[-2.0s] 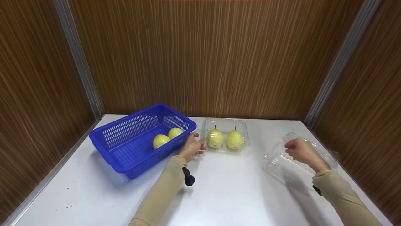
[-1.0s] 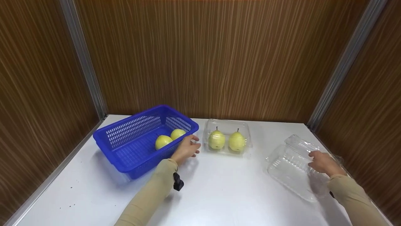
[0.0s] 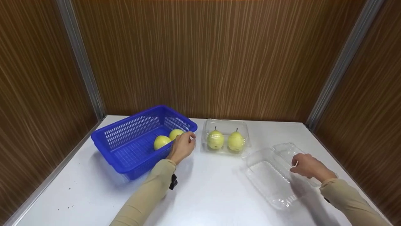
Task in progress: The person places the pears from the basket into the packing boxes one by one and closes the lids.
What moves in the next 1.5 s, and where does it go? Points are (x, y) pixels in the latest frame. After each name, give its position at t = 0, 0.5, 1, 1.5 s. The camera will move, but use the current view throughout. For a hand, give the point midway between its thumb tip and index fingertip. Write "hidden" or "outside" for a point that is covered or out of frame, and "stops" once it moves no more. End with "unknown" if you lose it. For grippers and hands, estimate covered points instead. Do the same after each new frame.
clear plastic clamshell box: (283, 173) (272, 176) (261, 179) (255, 179)
left hand: (199, 137) (195, 132) (188, 131) (180, 131)
right hand: (295, 167) (284, 170) (270, 169) (264, 166)

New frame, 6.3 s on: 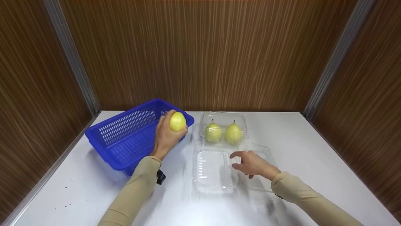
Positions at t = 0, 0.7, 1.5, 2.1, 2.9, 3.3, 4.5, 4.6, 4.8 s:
yellow pear: (177, 122) (202, 141) (213, 166) (213, 175) (209, 175) stops
left hand: (185, 118) (212, 139) (223, 167) (225, 175) (227, 172) (227, 167) (196, 123) (191, 120) (187, 114)

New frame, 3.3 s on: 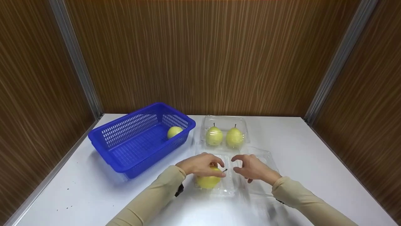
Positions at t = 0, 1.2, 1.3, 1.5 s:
left hand: (228, 171) (197, 127) (193, 123) (189, 118)

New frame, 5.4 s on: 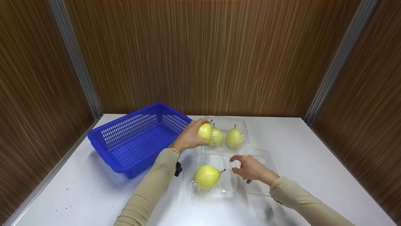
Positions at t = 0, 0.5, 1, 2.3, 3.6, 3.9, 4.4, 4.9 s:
yellow pear: (204, 132) (212, 151) (213, 157) (210, 158) (208, 161) stops
left hand: (212, 131) (220, 151) (222, 157) (213, 149) (200, 150) stops
right hand: (234, 164) (234, 164) (235, 164) (235, 162) (272, 159) (276, 154) (278, 141) (271, 128)

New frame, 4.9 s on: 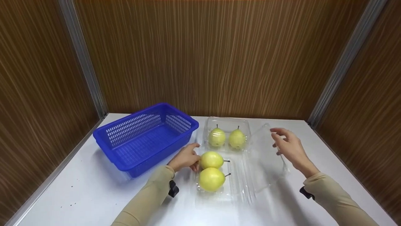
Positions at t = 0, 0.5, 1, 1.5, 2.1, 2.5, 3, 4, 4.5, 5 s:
clear plastic clamshell box: (239, 168) (229, 166) (225, 167) (223, 170) (222, 170) (222, 171) (225, 171) (219, 163) stops
yellow pear: (212, 179) (212, 179) (212, 179) (212, 179) (212, 179) (211, 181) (217, 184) (228, 171) stops
left hand: (203, 151) (204, 151) (204, 150) (201, 151) (206, 142) (209, 142) (203, 148) (195, 161) stops
right hand: (275, 130) (249, 130) (224, 144) (211, 153) (204, 168) (204, 186) (212, 194) (238, 162) (246, 166) (248, 167)

